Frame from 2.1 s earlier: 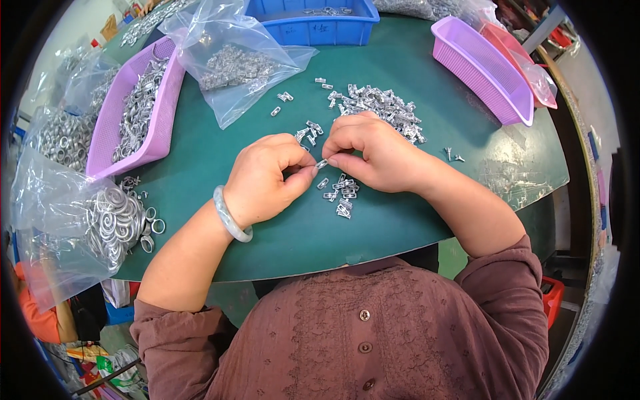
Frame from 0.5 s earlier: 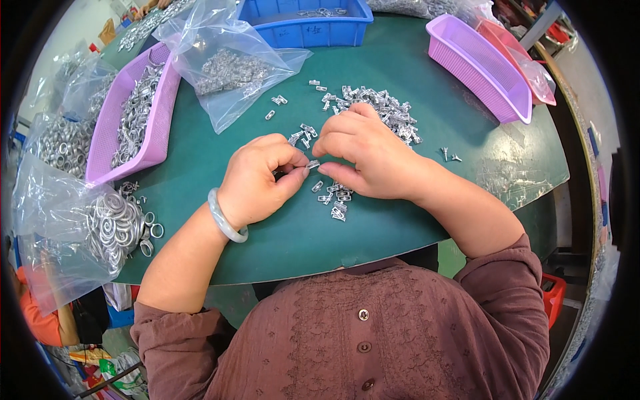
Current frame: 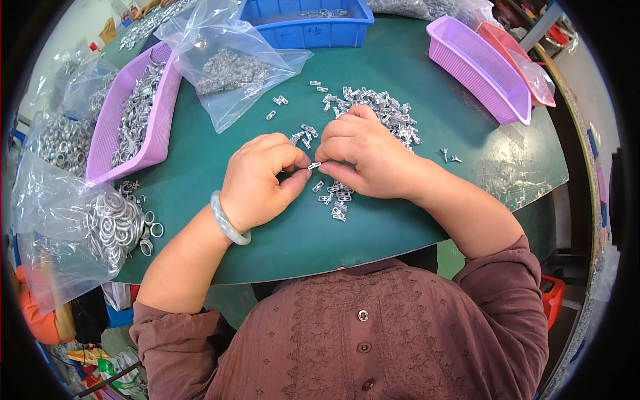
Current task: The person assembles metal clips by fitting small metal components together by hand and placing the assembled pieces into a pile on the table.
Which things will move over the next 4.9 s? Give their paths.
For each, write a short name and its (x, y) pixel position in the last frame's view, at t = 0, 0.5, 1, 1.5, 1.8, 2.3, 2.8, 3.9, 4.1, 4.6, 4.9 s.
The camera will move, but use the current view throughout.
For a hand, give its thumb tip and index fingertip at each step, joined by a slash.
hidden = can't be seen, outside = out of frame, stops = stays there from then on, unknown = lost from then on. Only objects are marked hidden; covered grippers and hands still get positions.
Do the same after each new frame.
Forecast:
small silver metal clip: hidden hidden hidden hidden hidden hidden hidden hidden (320, 155) (317, 163) (312, 167)
left hand: (300, 172)/(299, 166) (295, 176)/(300, 163) (290, 174)/(298, 165) (277, 157)/(289, 143) (279, 156)/(290, 141) (288, 160)/(297, 150) (303, 176)/(305, 164) (304, 185)/(311, 180) (288, 164)/(294, 155) (303, 174)/(304, 159) (306, 176)/(303, 170)
right hand: (327, 170)/(322, 161) (331, 173)/(328, 167) (338, 164)/(330, 166) (326, 151)/(310, 148) (337, 148)/(322, 149) (327, 158)/(321, 155) (333, 169)/(330, 163) (326, 147)/(314, 139) (333, 149)/(326, 144) (327, 162)/(326, 159) (323, 166)/(322, 162)

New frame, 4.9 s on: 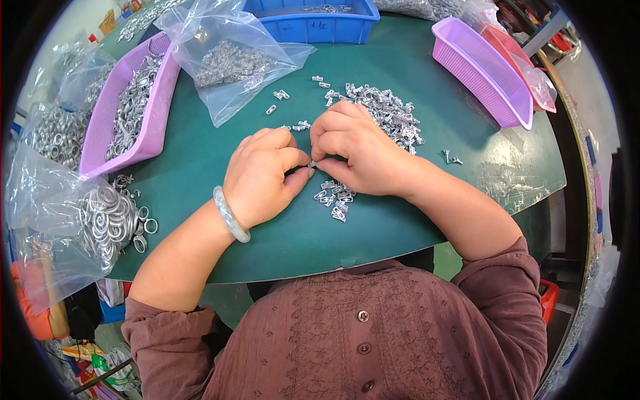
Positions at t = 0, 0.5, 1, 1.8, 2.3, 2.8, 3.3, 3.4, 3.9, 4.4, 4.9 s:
small silver metal clip: (312, 164) (313, 165) (313, 167) (317, 186) (317, 186) (317, 186) hidden hidden hidden hidden hidden
small silver metal clip: hidden (313, 131) (312, 141) (310, 153) (311, 154) (312, 157) (318, 178) stops
small silver metal clip: hidden hidden hidden hidden hidden hidden (302, 126) (304, 132) (311, 142) (306, 149) (312, 142)
left hand: (306, 173)/(303, 166) (304, 174)/(300, 168) (303, 175)/(300, 169) (296, 161)/(298, 153) (298, 163)/(297, 159) (297, 166)/(297, 160) (300, 172)/(302, 166) (295, 160)/(296, 156) (287, 151)/(290, 139) (300, 159)/(299, 149) (293, 155)/(295, 146)
right hand: (324, 163)/(323, 160) (329, 144)/(321, 133) (326, 147)/(321, 141) (319, 154)/(320, 151) (323, 155)/(321, 148) (325, 158)/(323, 152) (317, 135)/(312, 120) (315, 134)/(312, 124) (313, 144)/(313, 138) (316, 148)/(311, 145) (324, 139)/(317, 135)

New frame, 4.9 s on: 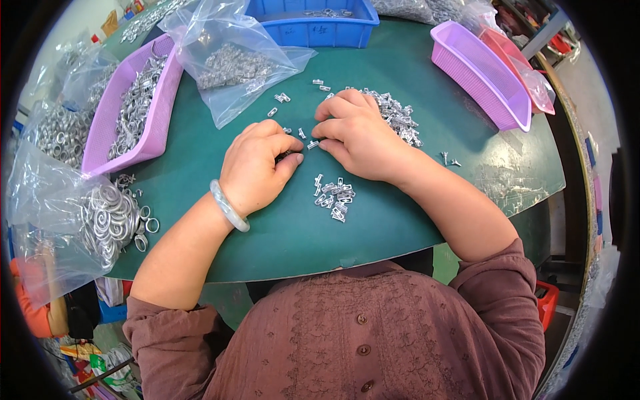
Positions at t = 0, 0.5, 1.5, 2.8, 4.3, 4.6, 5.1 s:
small silver metal clip: (301, 133) (301, 133) (301, 133) (310, 160) (315, 175) (315, 175) hidden
small silver metal clip: hidden hidden hidden hidden (306, 160) (306, 161) (311, 174)
left hand: (294, 157)/(296, 148) (301, 164)/(297, 156) (293, 161)/(296, 152) (297, 167)/(295, 161) (293, 161)/(292, 157) (293, 165)/(292, 159) (298, 177)/(294, 172)
right hand: (324, 142)/(317, 138) (319, 156)/(311, 149) (326, 145)/(319, 140) (321, 162)/(318, 155) (318, 152)/(314, 151) (320, 152)/(316, 153) (322, 150)/(319, 148)

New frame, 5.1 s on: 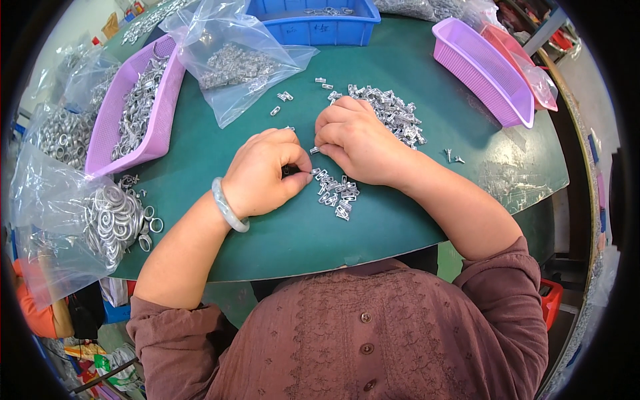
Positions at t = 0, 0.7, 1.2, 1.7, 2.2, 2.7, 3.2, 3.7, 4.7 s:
small silver metal clip: (314, 150) (309, 155) (316, 170) (314, 168) (314, 168) (314, 168) (314, 168) (314, 168) hidden
small silver metal clip: hidden hidden hidden (289, 129) (302, 140) (305, 144) (305, 141) (306, 142) hidden
left hand: (302, 175)/(298, 170) (302, 163)/(298, 158) (301, 172)/(301, 165) (267, 132)/(272, 127) (289, 147)/(292, 134) (293, 147)/(292, 144) (295, 148)/(296, 144) (295, 146)/(295, 144) (286, 154)/(290, 149)
right hand: (326, 148)/(322, 146) (322, 155)/(320, 150) (327, 148)/(320, 143) (304, 130)/(300, 124) (314, 137)/(311, 136) (316, 146)/(312, 144) (317, 141)/(318, 140) (319, 143)/(315, 141) (315, 152)/(306, 142)

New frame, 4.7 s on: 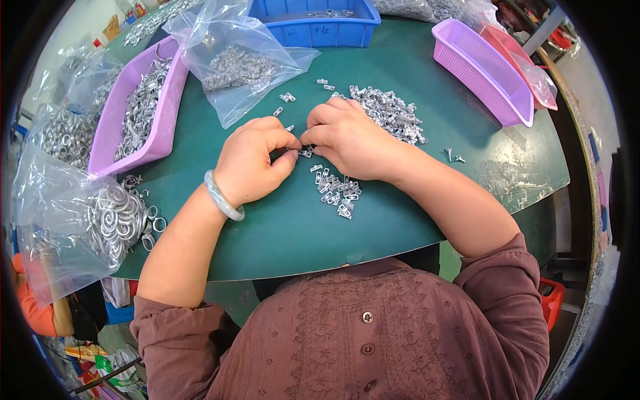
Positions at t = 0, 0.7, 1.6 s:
small silver metal clip: (305, 153) (311, 148) (301, 195)

